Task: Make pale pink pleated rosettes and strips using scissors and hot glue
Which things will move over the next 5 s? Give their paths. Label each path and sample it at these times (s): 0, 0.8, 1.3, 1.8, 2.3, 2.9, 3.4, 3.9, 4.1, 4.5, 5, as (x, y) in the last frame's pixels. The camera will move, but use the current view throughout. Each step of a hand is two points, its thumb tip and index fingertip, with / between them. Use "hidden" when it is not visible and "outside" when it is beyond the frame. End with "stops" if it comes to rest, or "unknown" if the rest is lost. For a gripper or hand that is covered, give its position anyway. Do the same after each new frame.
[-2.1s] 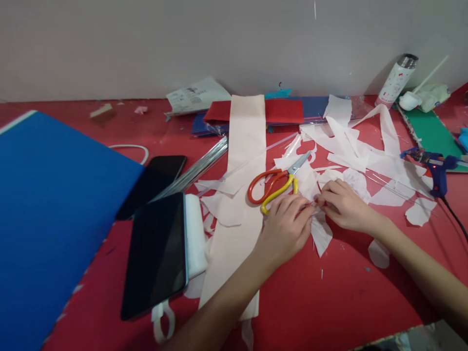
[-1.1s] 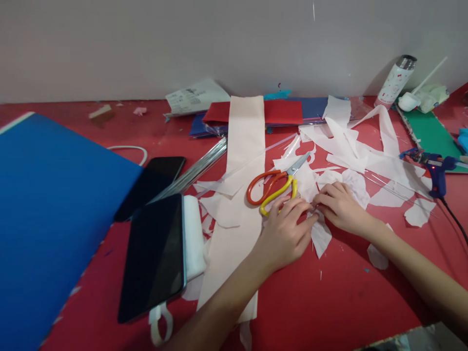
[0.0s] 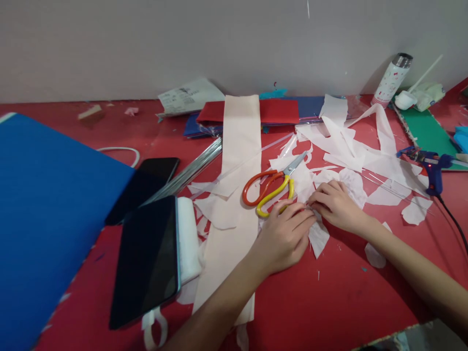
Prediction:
left hand: (305, 228)/(320, 222) (299, 227)/(312, 226) (299, 221)/(312, 217) (298, 224)/(308, 223) (302, 228)/(309, 228) (302, 228)/(310, 228) (300, 227)/(310, 227) (301, 227)/(311, 226) (301, 227)/(311, 227) (297, 225)/(308, 226) (287, 218)/(298, 222)
right hand: (316, 204)/(311, 208) (321, 203)/(310, 206) (328, 203)/(315, 211) (351, 179)/(343, 180) (378, 176)/(378, 180) (378, 181)/(374, 182) (378, 183)/(377, 186) (381, 172)/(378, 173) (371, 176)/(365, 175) (341, 156)/(335, 155) (290, 151)/(282, 152)

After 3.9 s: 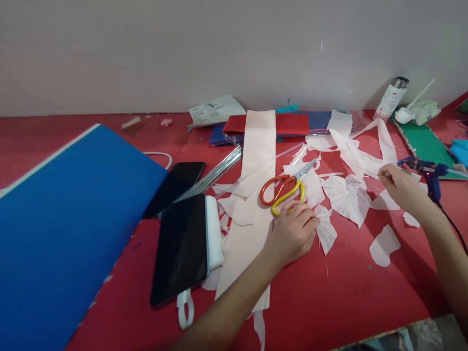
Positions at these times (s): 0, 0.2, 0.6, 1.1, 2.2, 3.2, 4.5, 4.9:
left hand: (311, 224)/(319, 225) (311, 224)/(320, 225) (308, 222)/(317, 224) (299, 215)/(309, 219) (303, 216)/(311, 222) stops
right hand: (382, 178)/(379, 179) (373, 181)/(367, 180) (346, 163)/(340, 162) (300, 158)/(293, 160) (292, 151)/(294, 155) (291, 153)/(292, 155) (292, 156)/(280, 154) (293, 153)/(285, 149)

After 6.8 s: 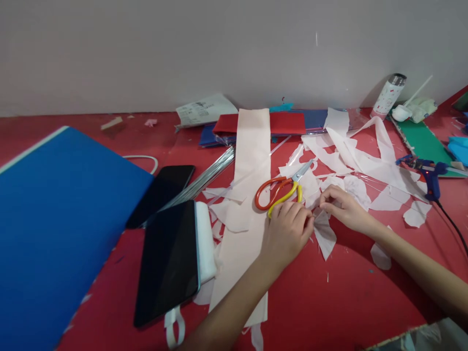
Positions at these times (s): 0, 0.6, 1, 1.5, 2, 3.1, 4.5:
right hand: (321, 204)/(323, 209) (323, 204)/(321, 207) (324, 203)/(322, 207) (325, 204)/(322, 208) (324, 204)/(321, 205) (322, 207)/(321, 210) (316, 219)/(317, 224)

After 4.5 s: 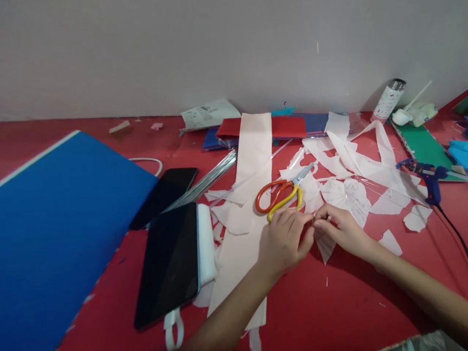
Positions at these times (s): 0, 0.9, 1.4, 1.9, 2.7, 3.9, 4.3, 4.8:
scissors with red and yellow handles: (287, 190) (288, 191) (287, 190) (286, 197) (304, 221) (303, 224) (298, 212) (282, 203)
thin pale pink paper strip: (314, 219) (324, 207) (328, 204) (330, 202) (329, 209) (330, 210) (330, 205) (327, 202)
left hand: (309, 228)/(311, 222) (282, 204)/(278, 193) (280, 204)/(277, 191) (284, 209)/(280, 196) (292, 230)/(301, 206) (295, 232)/(300, 207) (298, 219)/(292, 212) (287, 209)/(276, 202)
right hand: (316, 222)/(317, 227) (332, 205)/(328, 208) (335, 200)/(332, 203) (337, 196)/(340, 205) (334, 208)/(335, 216) (334, 206)/(334, 213) (335, 200)/(336, 208) (334, 201)/(327, 206)

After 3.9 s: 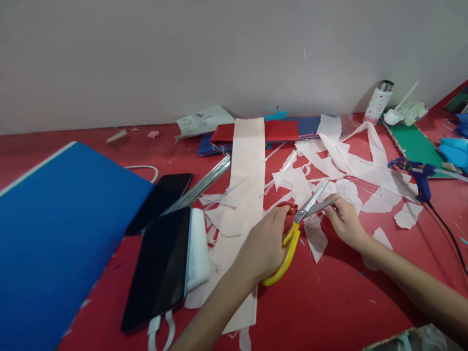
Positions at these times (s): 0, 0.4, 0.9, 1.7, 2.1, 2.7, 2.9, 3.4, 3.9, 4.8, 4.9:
scissors with red and yellow handles: (294, 225) (289, 214) (274, 206) stops
left hand: (287, 233)/(291, 209) (289, 220)/(284, 214) (278, 211)/(268, 204) (299, 225)/(303, 225) (297, 227)/(305, 224) (298, 232)/(307, 225) stops
right hand: (323, 206)/(323, 213) (324, 200)/(325, 209) (324, 202)/(318, 207) (318, 212)/(310, 217) (318, 211)/(310, 215) (325, 216)/(315, 221) (325, 218)/(312, 221) (326, 219)/(309, 219) (326, 218)/(310, 219) (327, 221)/(312, 224) (326, 222)/(313, 225)

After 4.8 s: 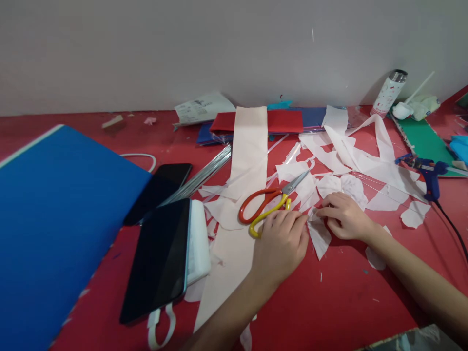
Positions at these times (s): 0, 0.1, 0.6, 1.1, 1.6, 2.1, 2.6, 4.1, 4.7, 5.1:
blue hot glue gun: (428, 168) (428, 168) (428, 168) (428, 168) (433, 169) (437, 169) (400, 174) (347, 205) stops
left hand: (301, 226)/(310, 218) (302, 228)/(312, 221) (305, 232)/(315, 220) (305, 235)/(315, 220) (305, 235)/(315, 221) (305, 235)/(315, 220) (309, 238)/(316, 220) stops
right hand: (332, 217)/(317, 220) (331, 218)/(317, 220) (333, 217)/(323, 222) (440, 198)/(455, 218) unknown

